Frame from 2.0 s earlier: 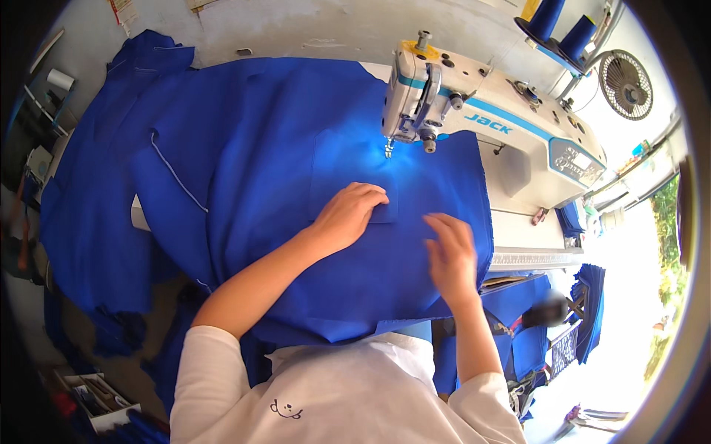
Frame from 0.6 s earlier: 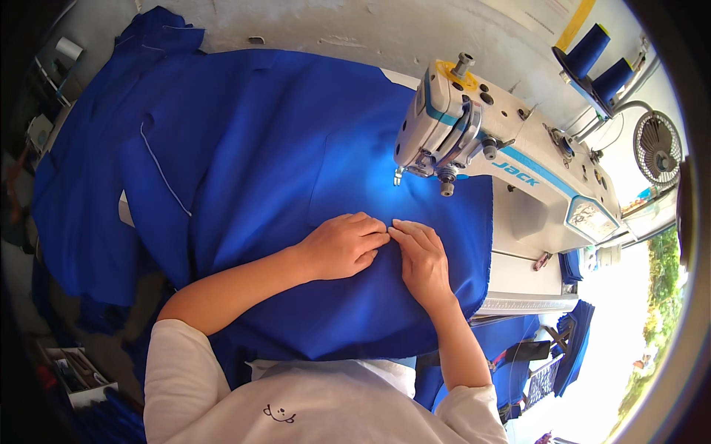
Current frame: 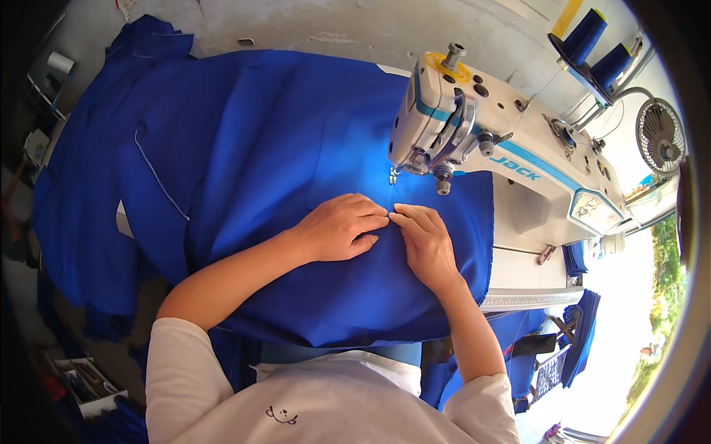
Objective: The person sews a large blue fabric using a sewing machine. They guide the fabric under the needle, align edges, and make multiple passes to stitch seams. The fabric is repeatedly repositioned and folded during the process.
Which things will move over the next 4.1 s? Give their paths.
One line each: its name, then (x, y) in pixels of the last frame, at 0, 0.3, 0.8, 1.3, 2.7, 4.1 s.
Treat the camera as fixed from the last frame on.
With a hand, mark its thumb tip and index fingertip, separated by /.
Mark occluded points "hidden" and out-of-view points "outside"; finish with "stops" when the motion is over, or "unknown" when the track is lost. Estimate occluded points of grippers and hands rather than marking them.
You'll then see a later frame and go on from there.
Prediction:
large blue fabric panel: (309, 191) (309, 181) (308, 178) (305, 198) (311, 190) (358, 224)
left hand: (370, 237)/(385, 221) (373, 217)/(387, 206) (375, 189)/(386, 180) (327, 254)/(333, 245) (253, 236)/(239, 205) (285, 132)/(261, 107)
right hand: (406, 228)/(396, 212) (412, 217)/(398, 201) (415, 202)/(399, 188) (427, 245)/(429, 231) (451, 189)/(451, 174) (418, 188)/(425, 172)

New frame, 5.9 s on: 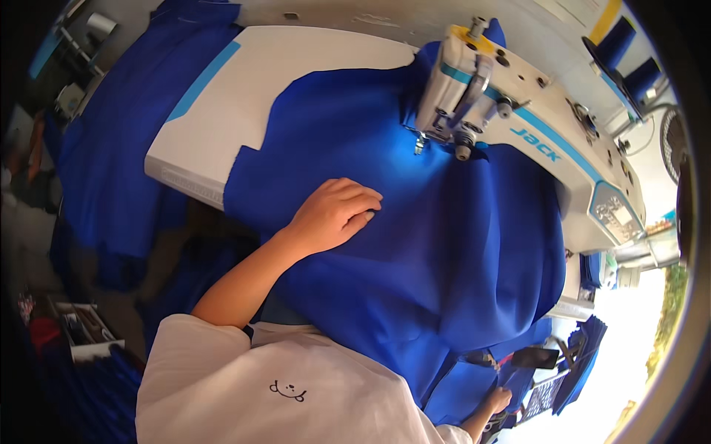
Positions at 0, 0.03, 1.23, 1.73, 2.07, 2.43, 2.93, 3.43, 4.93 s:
large blue fabric panel: (405, 228) (399, 226) (398, 207) (398, 207) (398, 207) (397, 210) (413, 240) (418, 235) (408, 235)
small blue fabric pocket piece: (464, 391) (466, 388) (358, 237) (338, 218) (349, 202) (343, 199) (365, 194) (371, 187) (364, 171)
left hand: (363, 215)/(369, 210) (363, 215)/(369, 209) (343, 189)/(350, 179) (345, 165)/(342, 161) (382, 166)/(379, 163) (376, 193)/(381, 166) (397, 186)/(407, 167) (404, 179)/(414, 163) (383, 215)/(386, 210)
right hand: (503, 383)/(508, 387) (504, 384)/(507, 386) (394, 218)/(397, 213) (382, 226)/(385, 226) (379, 224)/(385, 230) (424, 193)/(434, 190) (474, 193)/(480, 202) (479, 188)/(484, 197) (403, 213)/(399, 202)

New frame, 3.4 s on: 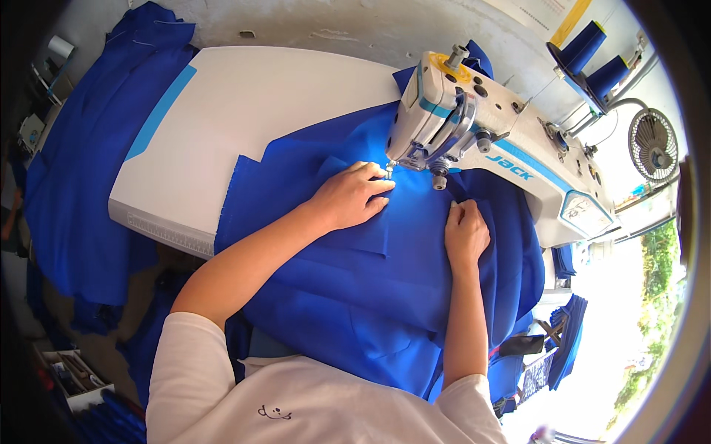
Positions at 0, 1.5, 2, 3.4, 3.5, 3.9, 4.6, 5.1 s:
large blue fabric panel: (400, 255) (393, 258) (387, 232) (396, 235) (388, 232) (398, 214) (413, 214) (388, 208)
small blue fabric pocket piece: (350, 211) (344, 198) (349, 167) (351, 158) (340, 154) (345, 160) (354, 172) (338, 174)
left hand: (382, 201)/(392, 185) (365, 239)/(368, 234) (370, 206)/(374, 198) (378, 201)/(379, 187) (362, 188)/(374, 184) (365, 205)/(381, 185) (391, 216)/(392, 185) (289, 137)/(271, 118)
right hand: (455, 204)/(460, 212) (385, 236)/(381, 226) (395, 207)/(387, 199) (447, 181)/(456, 166) (447, 219)/(459, 186) (487, 212)/(484, 183) (504, 252)/(497, 245) (375, 218)/(379, 198)

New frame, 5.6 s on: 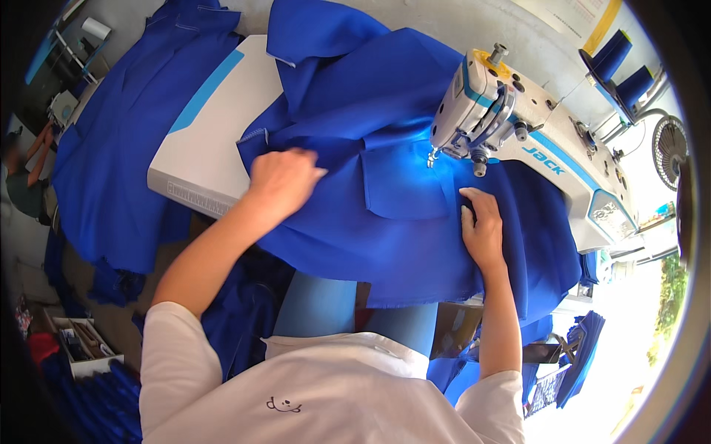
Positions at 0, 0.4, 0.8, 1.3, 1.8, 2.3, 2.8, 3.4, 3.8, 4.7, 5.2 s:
large blue fabric panel: (405, 178) (425, 178) (427, 179) (428, 171) (423, 168) (421, 155) (421, 154) (406, 145) (409, 140) (409, 145) (384, 152)
small blue fabric pocket piece: (405, 178) (401, 178) (392, 180) (392, 174) (391, 176) (393, 147) (394, 143) (397, 143) (401, 142) (409, 146) (402, 159)
left hand: (322, 176)/(308, 171) (383, 161)/(390, 144) (415, 188)/(422, 179) (416, 204)/(421, 198) (408, 213)/(413, 205) (416, 176)/(415, 171) (407, 170)/(409, 167) (423, 187)/(423, 172) (404, 167)/(417, 169) (408, 181)/(411, 178) (282, 117)/(276, 107)
right hand: (466, 207)/(462, 191) (458, 213)/(455, 181) (428, 202)/(427, 190) (432, 196)/(429, 192) (428, 213)/(425, 197) (427, 181)/(428, 175) (425, 201)/(422, 194) (483, 172)/(485, 170) (360, 218)/(366, 186) (422, 247)/(417, 235) (420, 241)/(420, 233)

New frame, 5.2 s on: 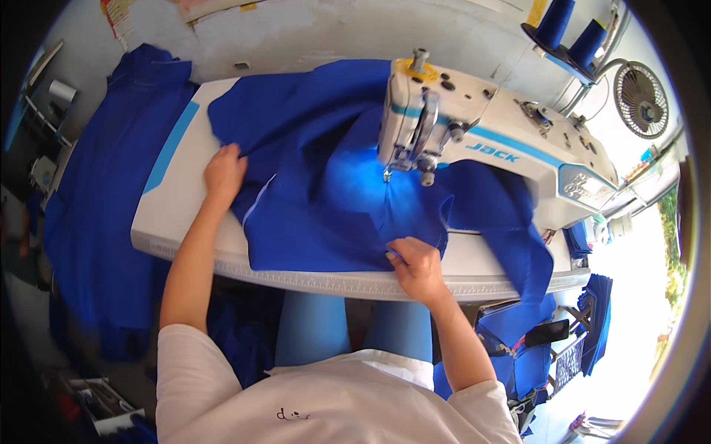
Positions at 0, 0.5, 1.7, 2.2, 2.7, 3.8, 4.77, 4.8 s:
large blue fabric panel: (339, 178) (297, 203) (299, 193) (297, 191) (294, 192) (294, 186) stops
small blue fabric pocket piece: (358, 181) (360, 202) (350, 196) (352, 196) (352, 192) (351, 168) stops
left hand: (241, 162)/(234, 154) (279, 281)/(287, 270) (368, 221)/(370, 217) (367, 222)/(373, 217) (376, 232)/(383, 224) (360, 205)/(370, 198) (370, 204)/(381, 194) (369, 201)/(380, 192)
right hand: (390, 256)/(387, 249) (381, 320)/(363, 312) (379, 230)/(378, 220) (385, 197)/(383, 194) (399, 223)/(386, 209) (408, 210)/(387, 197) (409, 202)/(389, 192) (409, 202)/(389, 191)

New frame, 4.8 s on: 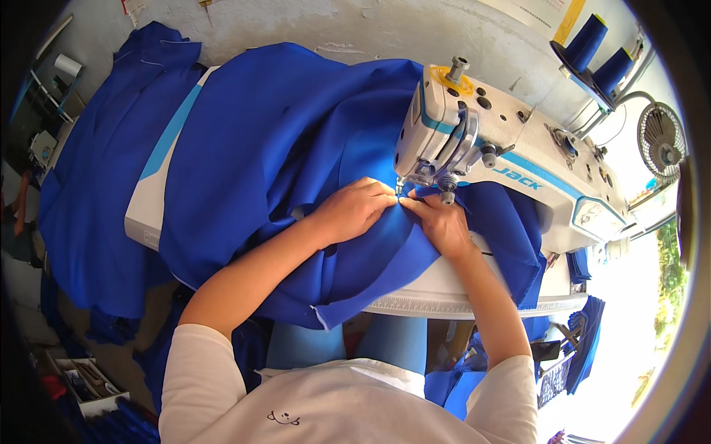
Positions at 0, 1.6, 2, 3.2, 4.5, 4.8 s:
large blue fabric panel: (302, 180) (283, 181) (263, 194) (263, 194) (271, 180) (281, 171)
blue fabric strip with white stitched edge: hidden hidden hidden (350, 245) (349, 263) (347, 261)
left hand: (382, 209)/(395, 200) (343, 161)/(345, 141) (352, 272)/(371, 246) (353, 233)/(348, 214) (380, 206)/(387, 198) (382, 208)/(391, 194)
right hand: (422, 212)/(404, 200) (271, 335)/(259, 317) (439, 325)/(440, 318) (417, 300)/(414, 285) (384, 306)/(380, 304) (384, 304)/(380, 300)

